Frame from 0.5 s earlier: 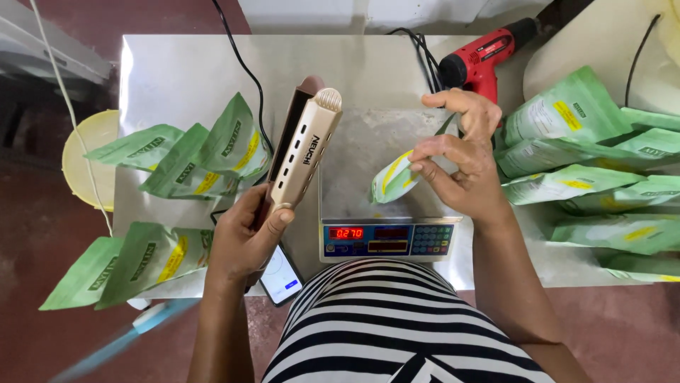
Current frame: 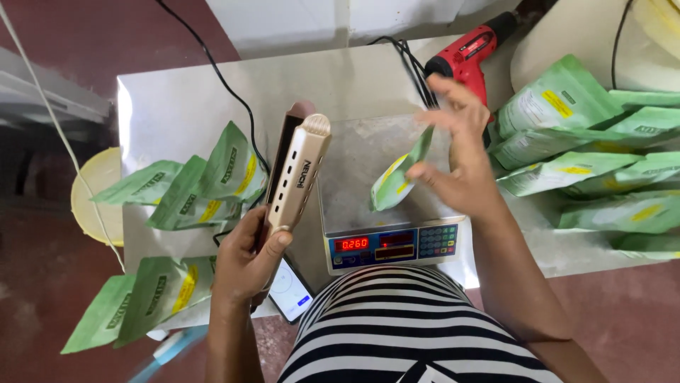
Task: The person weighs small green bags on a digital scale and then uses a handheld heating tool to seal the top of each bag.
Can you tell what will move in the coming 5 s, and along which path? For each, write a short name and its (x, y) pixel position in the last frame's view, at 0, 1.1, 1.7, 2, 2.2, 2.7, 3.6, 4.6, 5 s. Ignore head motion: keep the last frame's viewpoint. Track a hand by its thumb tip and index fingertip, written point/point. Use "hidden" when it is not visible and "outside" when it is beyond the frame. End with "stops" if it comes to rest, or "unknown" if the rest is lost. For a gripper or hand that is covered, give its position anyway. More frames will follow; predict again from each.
beige hair straightener: (294, 176) (310, 156) (313, 199) (320, 209) (301, 219) (299, 232) (277, 190) (284, 189) (278, 186)
green pouch with yellow label: (397, 179) (560, 202) hidden hidden hidden hidden (580, 197) stops
green pouch with yellow label: (235, 167) (235, 167) (235, 167) (235, 167) (235, 167) (214, 179) (385, 178) stops
left hand: (286, 232)/(279, 214) (311, 213)/(306, 202) (309, 248)/(293, 229) (317, 249)/(286, 237) (314, 249)/(284, 242) (312, 258)/(284, 257) (279, 240)/(261, 235) (291, 236)/(264, 227) (288, 233)/(260, 225)
right hand: (412, 167)/(418, 120) (629, 198)/(628, 202) unknown

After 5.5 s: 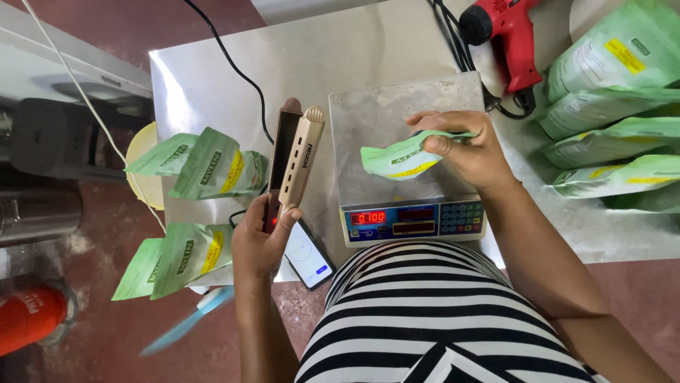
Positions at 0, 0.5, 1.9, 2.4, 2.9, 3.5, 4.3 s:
beige hair straightener: (295, 162) (294, 163) (292, 166) (334, 140) (369, 114) (385, 128) (396, 116)
green pouch with yellow label: (404, 157) (411, 155) (421, 147) (427, 151) (435, 163) (441, 166) (453, 163)
left hand: (301, 208)/(278, 199) (301, 210)/(277, 200) (294, 217)/(275, 203) (338, 182)/(309, 177) (371, 152)/(340, 144) (375, 144)/(364, 130) (442, 161)/(444, 153)
right hand: (422, 143)/(419, 140) (441, 132)/(414, 143) (426, 136)/(426, 101) (475, 120)/(467, 109) (439, 126)/(431, 96) (466, 126)/(451, 121) (453, 158)/(454, 189)

